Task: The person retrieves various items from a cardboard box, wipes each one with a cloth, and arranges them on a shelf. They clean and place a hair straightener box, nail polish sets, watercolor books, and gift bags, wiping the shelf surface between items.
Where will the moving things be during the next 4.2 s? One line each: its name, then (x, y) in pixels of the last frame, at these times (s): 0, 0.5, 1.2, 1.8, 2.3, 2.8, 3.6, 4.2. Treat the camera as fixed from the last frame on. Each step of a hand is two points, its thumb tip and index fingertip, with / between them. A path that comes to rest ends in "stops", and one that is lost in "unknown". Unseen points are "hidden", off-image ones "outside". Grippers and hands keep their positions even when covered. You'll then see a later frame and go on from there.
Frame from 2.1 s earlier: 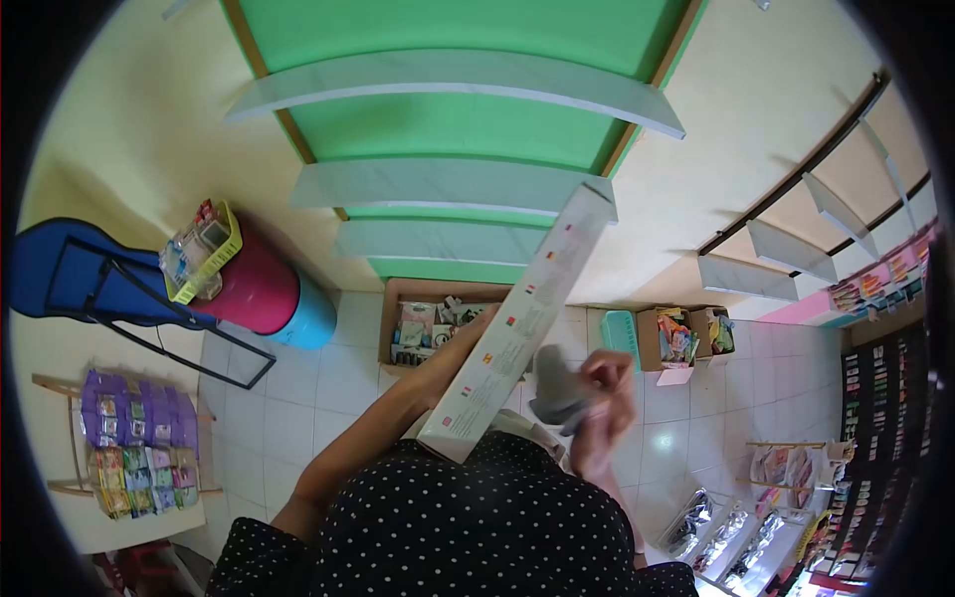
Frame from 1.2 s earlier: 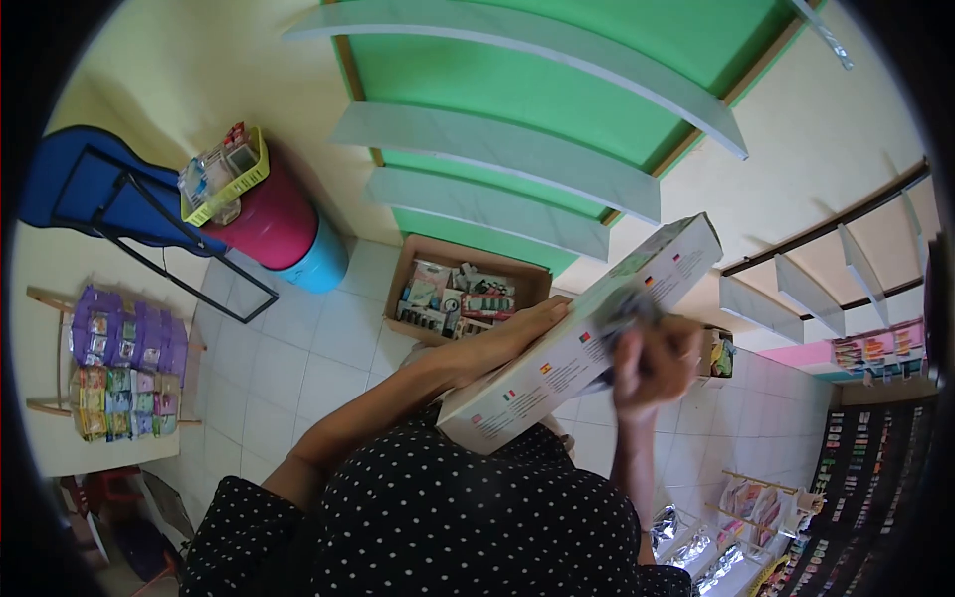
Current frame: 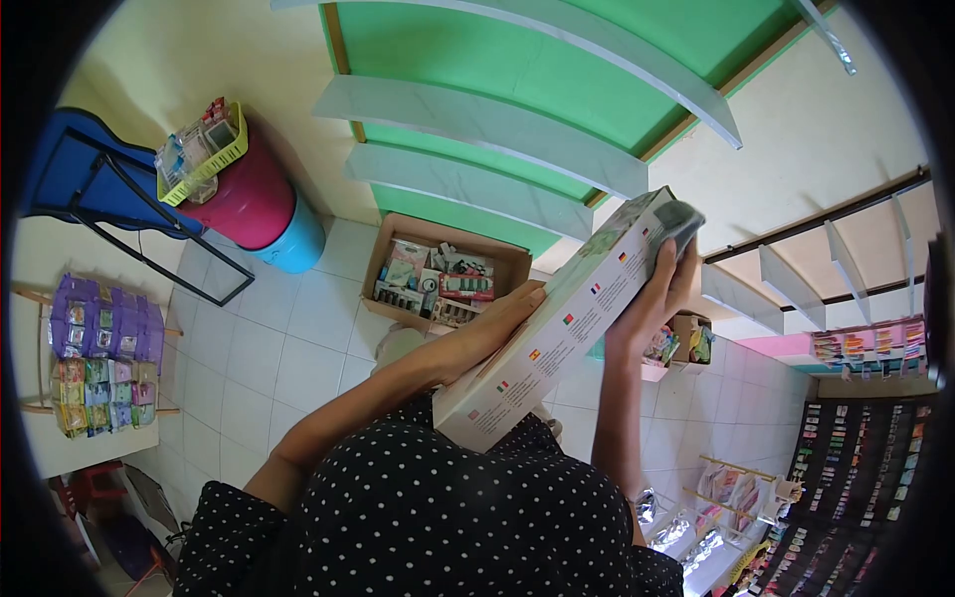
long white hair straightener box: (567, 321) (580, 308) (609, 330) (605, 232) hidden hidden hidden hidden
gray cloth: (676, 228) (697, 244) (569, 300) (556, 277) (843, 236) hidden hidden hidden
left hand: (544, 289)/(562, 304) (558, 285)/(573, 303) (498, 385)/(522, 360) (519, 336)/(508, 258) unknown
right hand: (672, 241)/(677, 222) (673, 268)/(638, 241) (605, 323)/(580, 304) (549, 320)/(551, 286) unknown

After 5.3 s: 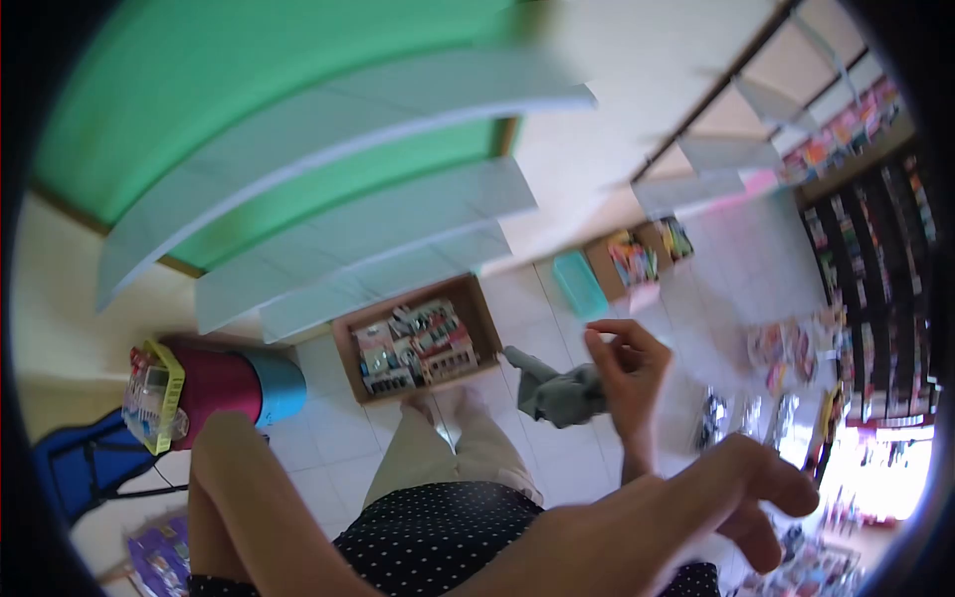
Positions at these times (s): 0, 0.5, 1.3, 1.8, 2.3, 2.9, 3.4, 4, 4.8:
gray cloth: (558, 393) (524, 451) (469, 405) (474, 427) (527, 370) (528, 313) (463, 243) (332, 309) (341, 383)
white and brown nail polish set: (449, 363) (449, 363) (453, 366) (450, 358) (505, 368) (490, 357) (392, 337) (393, 358) (396, 411)
left hand: (680, 573)/(846, 486) (584, 377)/(583, 316) (444, 366)/(441, 353) (448, 358)/(445, 349) (490, 371)/(483, 354) (460, 369)/(464, 351) (328, 376)/(339, 335) (341, 412)/(335, 368) (347, 450)/(354, 411)
right hand: (590, 333)/(590, 329) (535, 431)/(534, 433) (473, 405)/(475, 412) (471, 444)/(477, 437) (524, 394)/(533, 378) (494, 376)/(494, 319) (511, 235)/(451, 210) (346, 394)/(334, 332) (385, 434)/(338, 387)

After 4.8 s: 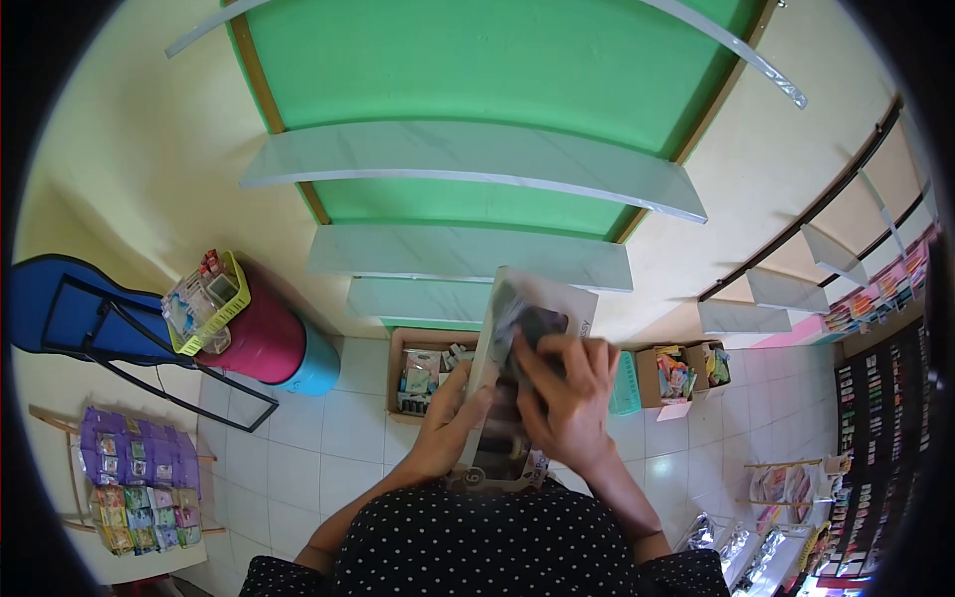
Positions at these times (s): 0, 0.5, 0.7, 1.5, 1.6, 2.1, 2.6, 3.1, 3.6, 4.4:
gray cloth: (525, 331) (514, 456) (612, 428) (894, 136) (889, 131) (769, 117) (778, 133) (624, 29) (482, 3) outside
white and brown nail polish set: (522, 382) (512, 378) (521, 379) hidden hidden outside outside outside outside outside
left hand: (489, 391)/(495, 368) (475, 394)/(484, 371) (490, 375)/(484, 325) unknown
right hand: (534, 382)/(527, 331) (551, 453)/(542, 434) (624, 361)/(632, 341) unknown

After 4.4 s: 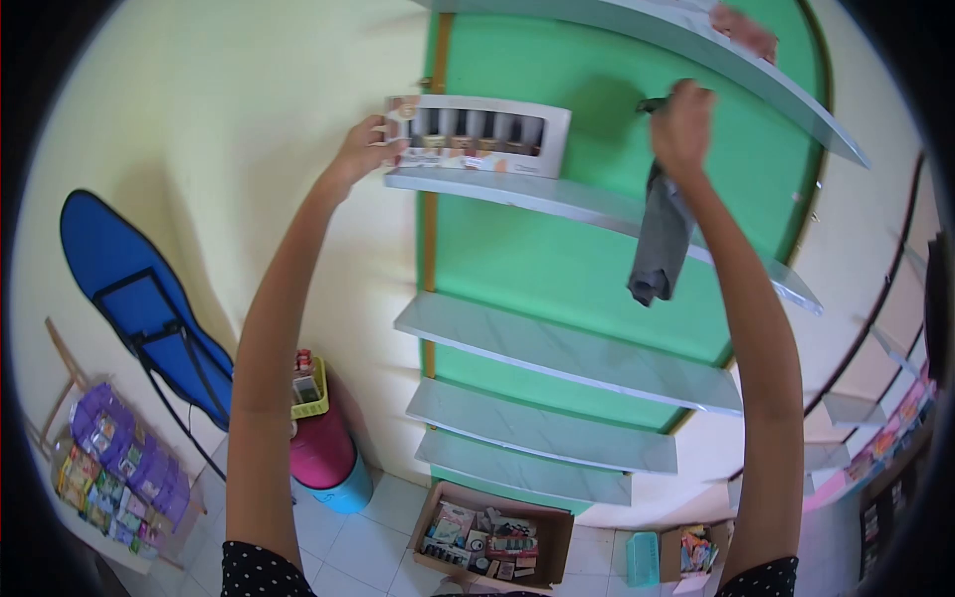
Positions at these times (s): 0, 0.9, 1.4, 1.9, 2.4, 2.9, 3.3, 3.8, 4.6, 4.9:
gray cloth: (661, 224) (723, 318) (663, 525) outside outside outside outside outside (562, 523) (571, 483)
white and pink nail polish set: (445, 555) (445, 555) (445, 555) (445, 555) (445, 555) (447, 558) (467, 542) (538, 578) (565, 541) (563, 523)
left hand: (407, 143)/(396, 129) (398, 148)/(393, 133) (295, 342)/(276, 337) (480, 551)/(487, 542) (491, 544)/(494, 538) (447, 552)/(454, 543) (473, 541)/(472, 536) (554, 551)/(548, 562) (545, 517)/(556, 519) (535, 499)/(543, 498)
right hand: (667, 107)/(677, 91) (720, 243)/(703, 235) (699, 516)/(692, 506) outside outside outside outside outside/(600, 596) (567, 568)/(552, 543) (569, 536)/(555, 506)

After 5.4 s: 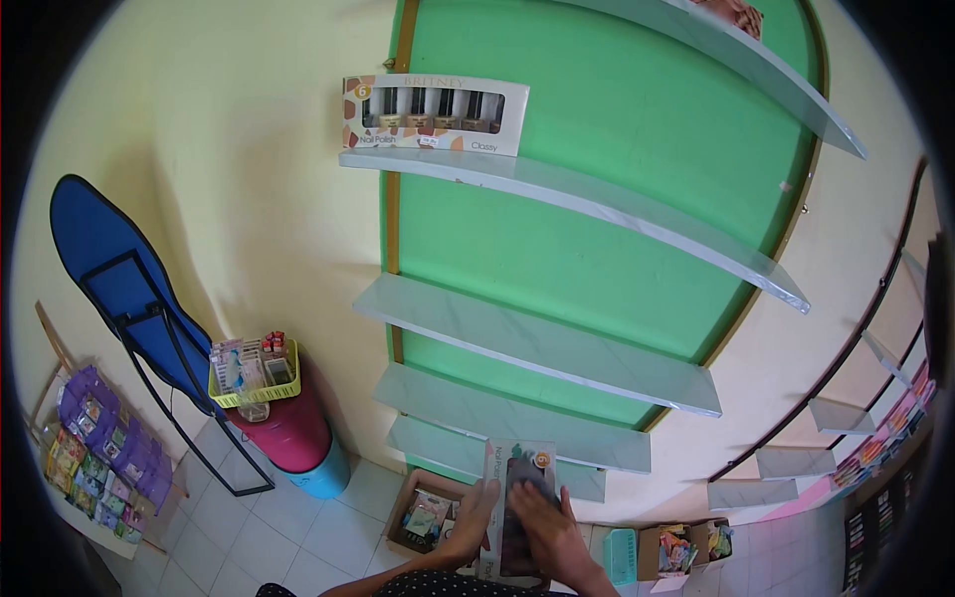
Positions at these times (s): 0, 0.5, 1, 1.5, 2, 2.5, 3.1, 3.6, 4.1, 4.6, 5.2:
gray cloth: (525, 478) (518, 491) (523, 487) (551, 444) (519, 499) (559, 572) (759, 309) (731, 294) (716, 289) (713, 290) (752, 285)
white and pink nail polish set: (518, 510) (513, 515) (506, 502) (518, 519) (508, 502) (533, 429) (678, 174) (631, 152) (618, 146) stops
left hand: (492, 482)/(502, 486) (484, 485)/(495, 486) (472, 471)/(487, 471) (501, 495)/(508, 485) (480, 474)/(490, 469) (466, 420)/(498, 417) (512, 260)/(477, 191) (396, 422)/(372, 371) (396, 443)/(376, 400) (406, 447)/(388, 405) (398, 448)/(383, 409)
right hand: (531, 530)/(513, 498) (529, 546)/(503, 520) (529, 534)/(513, 506) (540, 496)/(535, 456) (523, 539)/(507, 510) (579, 536)/(601, 496) (739, 206)/(738, 200) (685, 178)/(703, 172) (674, 178)/(699, 175) (671, 177)/(701, 172) (779, 184)/(801, 190)

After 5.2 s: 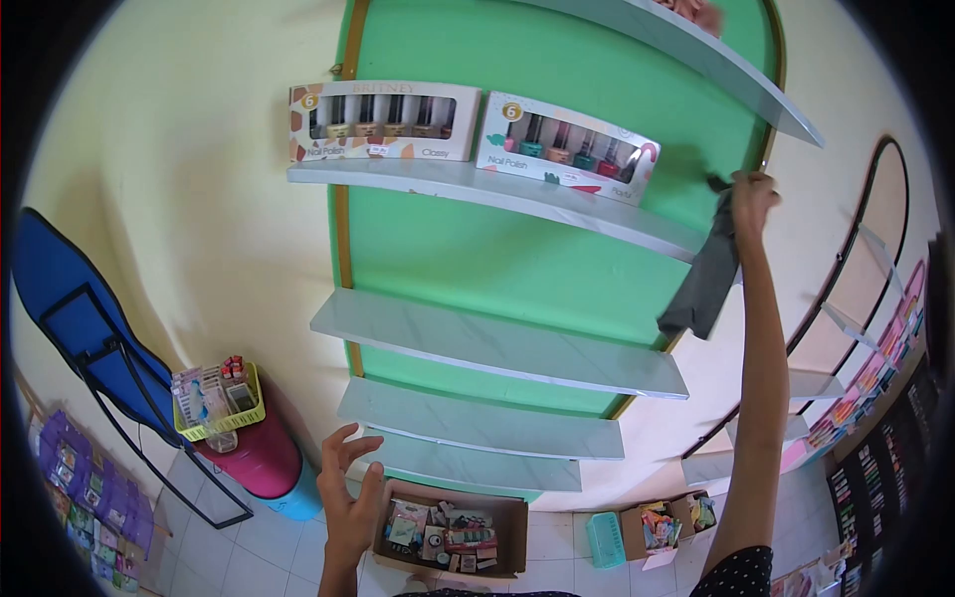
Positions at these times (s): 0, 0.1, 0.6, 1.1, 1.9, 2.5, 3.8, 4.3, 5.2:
gray cloth: (709, 272) (704, 301) (735, 320) (723, 319) (515, 562) outside outside outside (508, 513)
red nail polish set: (470, 537) (470, 537) (470, 537) (470, 537) (470, 537) (470, 537) (495, 542) (539, 570) (509, 529)
left hand: (378, 470)/(357, 432) (392, 466)/(372, 429) (384, 470)/(364, 437) (406, 468)/(392, 436) unknown
right hand: (733, 174)/(755, 178) (691, 207)/(691, 194) (712, 239)/(702, 231) (704, 240)/(695, 234) unknown

